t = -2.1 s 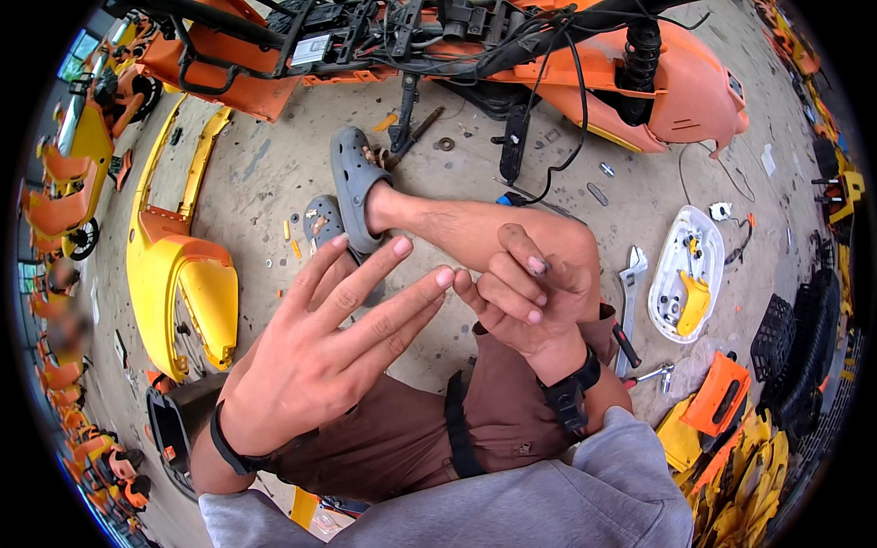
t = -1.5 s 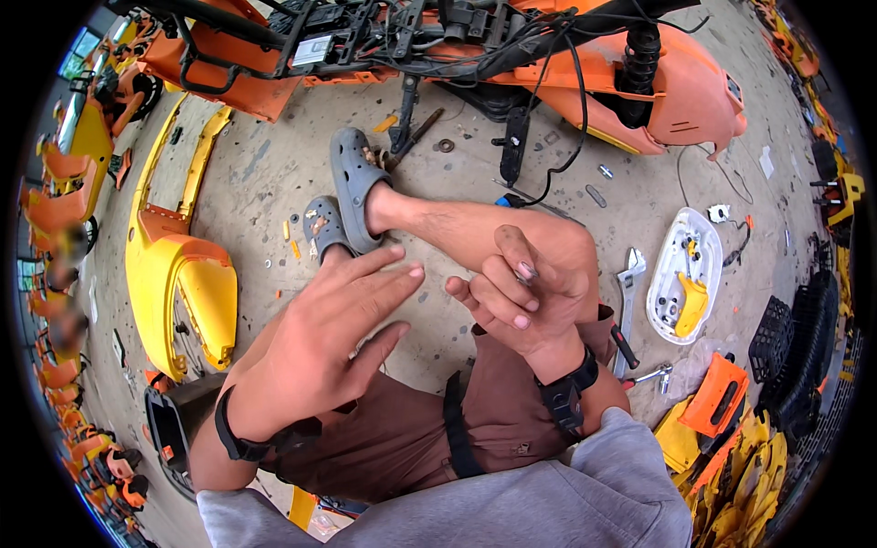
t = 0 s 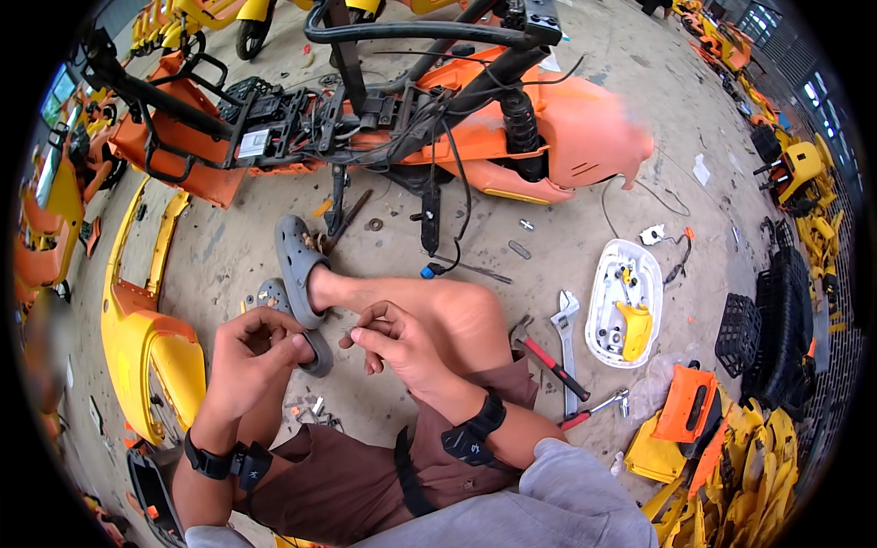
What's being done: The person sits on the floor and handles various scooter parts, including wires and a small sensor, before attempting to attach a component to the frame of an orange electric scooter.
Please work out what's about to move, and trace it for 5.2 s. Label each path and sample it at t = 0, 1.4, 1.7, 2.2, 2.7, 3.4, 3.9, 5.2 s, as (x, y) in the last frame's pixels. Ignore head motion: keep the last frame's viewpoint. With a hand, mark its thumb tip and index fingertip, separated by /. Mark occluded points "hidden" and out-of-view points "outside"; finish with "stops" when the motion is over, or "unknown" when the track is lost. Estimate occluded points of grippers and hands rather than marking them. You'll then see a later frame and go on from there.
small sensor with thin pale wire: (345, 337) hidden hidden hidden (516, 135) (492, 161) (505, 141) (491, 152)
left hand: (300, 340)/(300, 332) (164, 388)/(171, 383) (206, 376)/(213, 379) (193, 339)/(201, 337) (197, 353)/(206, 349) (198, 361)/(207, 359) (215, 366)/(223, 363) (202, 360)/(213, 354)
right hand: (358, 333)/(359, 327) (532, 372)/(539, 375) (535, 375)/(539, 376) (521, 283)/(519, 279) (517, 141)/(525, 141) (498, 164)/(498, 170) (509, 148)/(504, 154) (495, 162)/(497, 157)

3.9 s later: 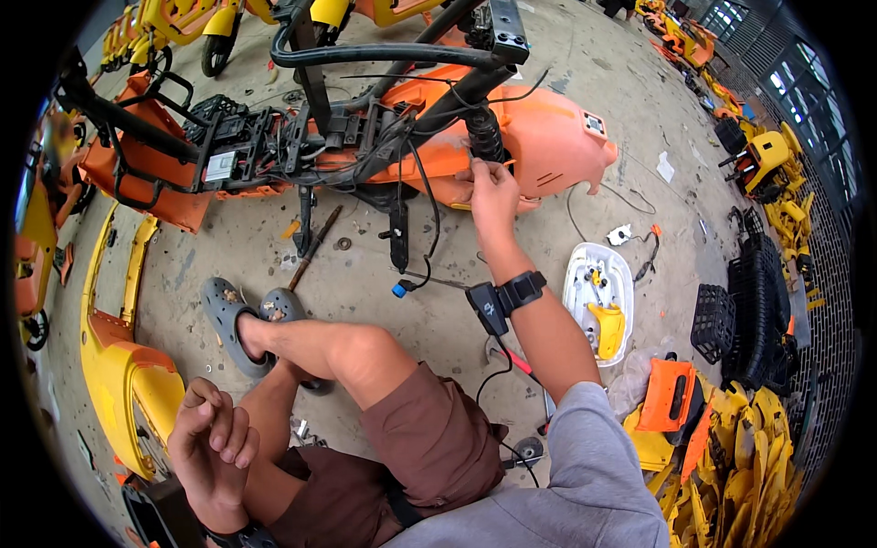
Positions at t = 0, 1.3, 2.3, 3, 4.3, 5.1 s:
small sensor with thin pale wire: (471, 156) (458, 168) (439, 159) (445, 179) (445, 159) (454, 159)
right hand: (476, 163)/(470, 169) (462, 178)/(463, 173) (444, 171)/(445, 172) (453, 188)/(455, 186) (450, 164)/(444, 167) (464, 160)/(456, 162)

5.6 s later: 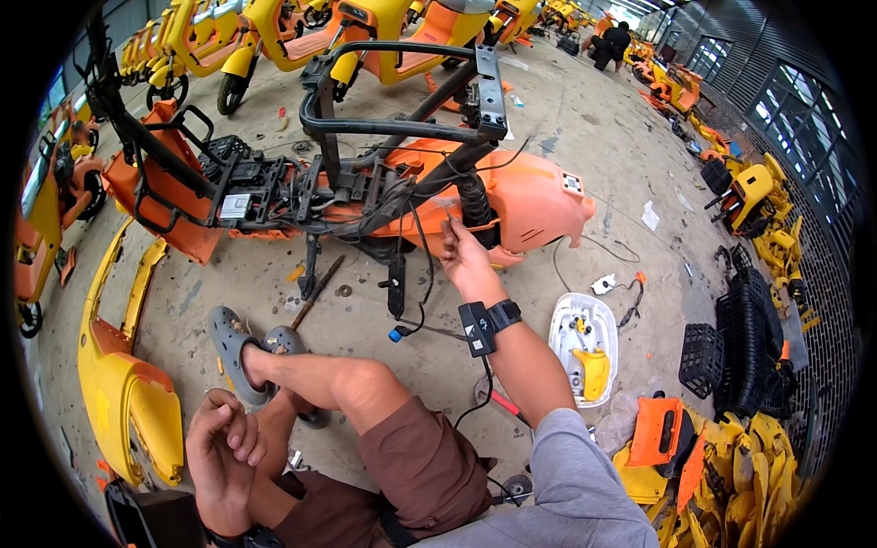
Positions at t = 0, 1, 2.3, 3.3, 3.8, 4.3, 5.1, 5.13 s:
small sensor with thin pale wire: (448, 215) (448, 212) (428, 203) (430, 217) (442, 219) (443, 219) (457, 227) (457, 227)
right hand: (456, 218)/(450, 219) (455, 216)/(448, 217) (430, 208)/(430, 210) (432, 227)/(432, 228) (451, 225)/(446, 224) (452, 221)/(450, 219) (466, 238)/(461, 234) (467, 237)/(462, 234)

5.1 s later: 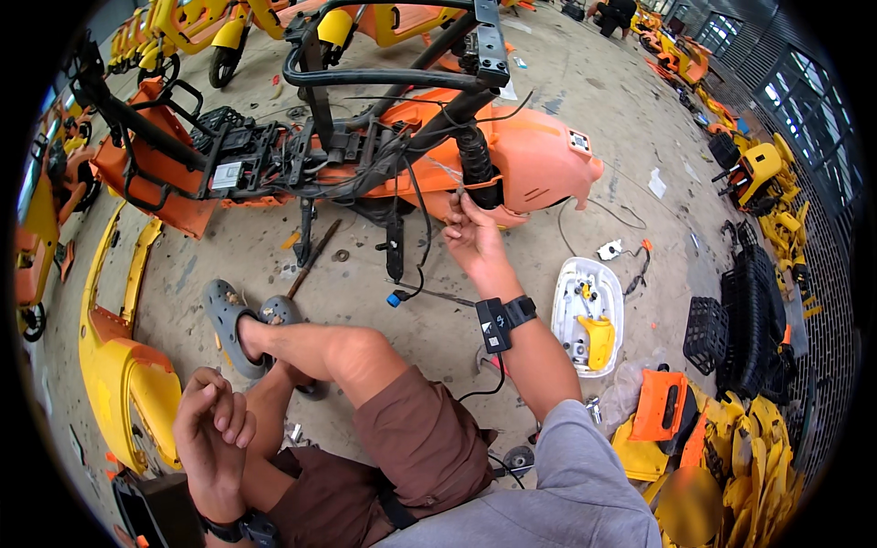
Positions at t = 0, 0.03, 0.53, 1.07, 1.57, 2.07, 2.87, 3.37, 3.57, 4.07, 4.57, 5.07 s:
small sensor with thin pale wire: (458, 185) (458, 185) (460, 184) (456, 188) (452, 186) (447, 184) (450, 182) (448, 180) (449, 181) (444, 180) (438, 178) (432, 182)
black cable with blue connector: (428, 225) (428, 225) (428, 225) (428, 225) (428, 225) (428, 225) (428, 225) (428, 225) (428, 225) (428, 225) (405, 174) (406, 179)
right hand: (467, 196)/(462, 192) (468, 196)/(462, 193) (471, 193)/(467, 192) (468, 195)/(457, 195) (462, 193)/(454, 192) (461, 193)/(455, 191) (463, 189)/(457, 187) (458, 186)/(450, 185) (460, 186)/(452, 186) (451, 188)/(446, 186) (440, 189)/(437, 190) (433, 192)/(430, 204)

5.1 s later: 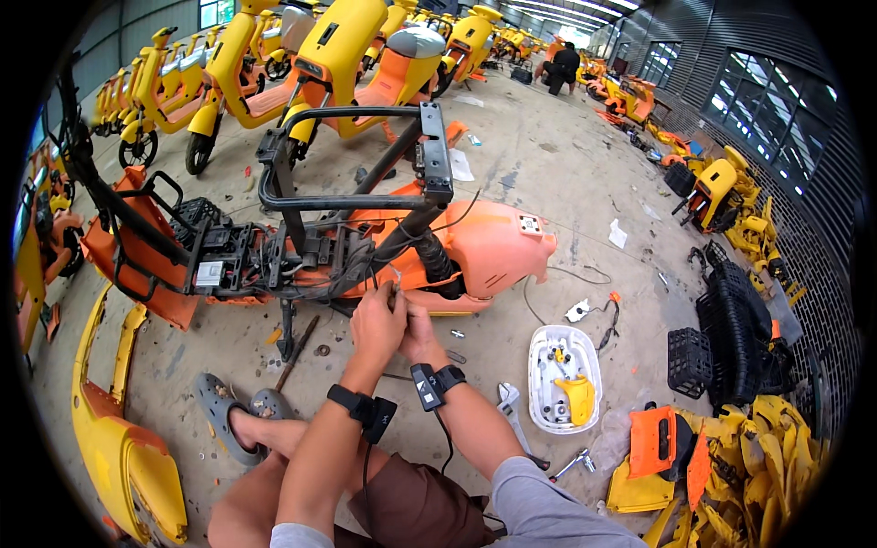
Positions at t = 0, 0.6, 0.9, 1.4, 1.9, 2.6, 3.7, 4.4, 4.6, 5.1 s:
small sensor with thin pale wire: (397, 281) (410, 277) (415, 277) (410, 278) (403, 273) (405, 275) (405, 268) (406, 265) (401, 262) (391, 259)
black cable with blue connector: (374, 281) (380, 273) (382, 273) (382, 275) (382, 274) (377, 274) (347, 294) (350, 307) stops
left hand: (398, 290)/(386, 276) (413, 288)/(404, 286) (416, 285)/(404, 284) (407, 283)/(400, 285) (408, 280)/(399, 279) (405, 284)/(397, 285) (356, 298)/(351, 305) (360, 311)/(354, 320) stops
right hand: (399, 289)/(398, 301) (411, 302)/(414, 291) (415, 292)/(413, 288) (410, 290)/(411, 286) (410, 288)/(404, 286) (406, 291)/(398, 287) (409, 273)/(401, 276) (413, 267)/(406, 269) (409, 266)/(404, 266) (396, 265)/(394, 263)

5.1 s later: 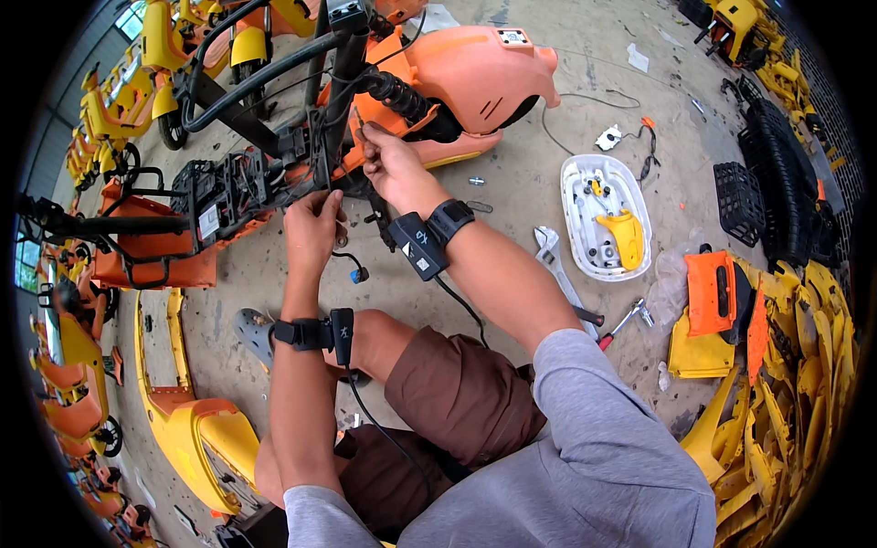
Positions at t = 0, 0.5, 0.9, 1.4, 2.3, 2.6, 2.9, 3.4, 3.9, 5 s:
small sensor with thin pale wire: (360, 122) (359, 128) (358, 120) (348, 135) (442, 245) (540, 273) (553, 277) (418, 275) (320, 285) (303, 319)
black cable with blue connector: (329, 190) (329, 194) (330, 191) (331, 193) (325, 193) (329, 195) (340, 219) (302, 210) stops
left hand: (340, 191)/(340, 206) (340, 192)/(342, 205) (341, 191)/(343, 205) (341, 191)/(344, 203) (334, 192)/(333, 209) (339, 189)/(339, 207) (335, 210)/(331, 220) (311, 316)/(340, 318) (306, 314)/(335, 305) (300, 339)/(311, 333)
right hand: (368, 126)/(366, 125) (367, 130)/(364, 133) (367, 122)/(367, 120) (353, 134)/(355, 132) (466, 254)/(463, 250) (558, 277)/(550, 274) (573, 280)/(565, 275) (432, 290)/(433, 266) (343, 303)/(344, 288) (326, 333)/(316, 317)

